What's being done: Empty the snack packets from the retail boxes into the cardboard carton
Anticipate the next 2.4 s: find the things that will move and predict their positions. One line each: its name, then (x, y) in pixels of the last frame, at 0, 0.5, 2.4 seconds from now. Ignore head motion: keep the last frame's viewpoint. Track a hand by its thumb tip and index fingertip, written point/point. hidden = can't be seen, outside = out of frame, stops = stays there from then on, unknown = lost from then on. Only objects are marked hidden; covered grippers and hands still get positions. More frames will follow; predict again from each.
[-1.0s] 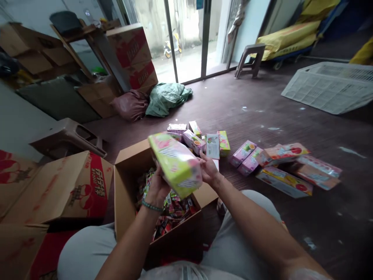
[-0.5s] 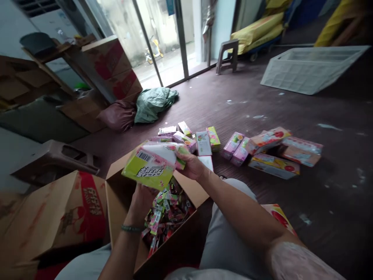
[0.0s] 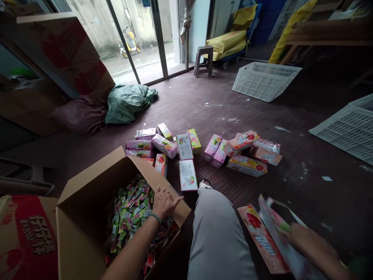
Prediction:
green and pink snack box: (188, 175) (188, 168) outside
left hand: (183, 196)/(177, 201) (180, 198)/(174, 201) (54, 255)/(65, 217)

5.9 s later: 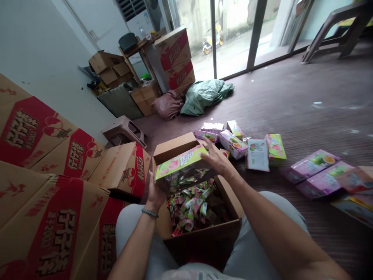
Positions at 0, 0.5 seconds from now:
left hand: (150, 172)/(163, 166) (146, 162)/(159, 155)
right hand: (194, 159)/(198, 141) (213, 147)/(209, 140)

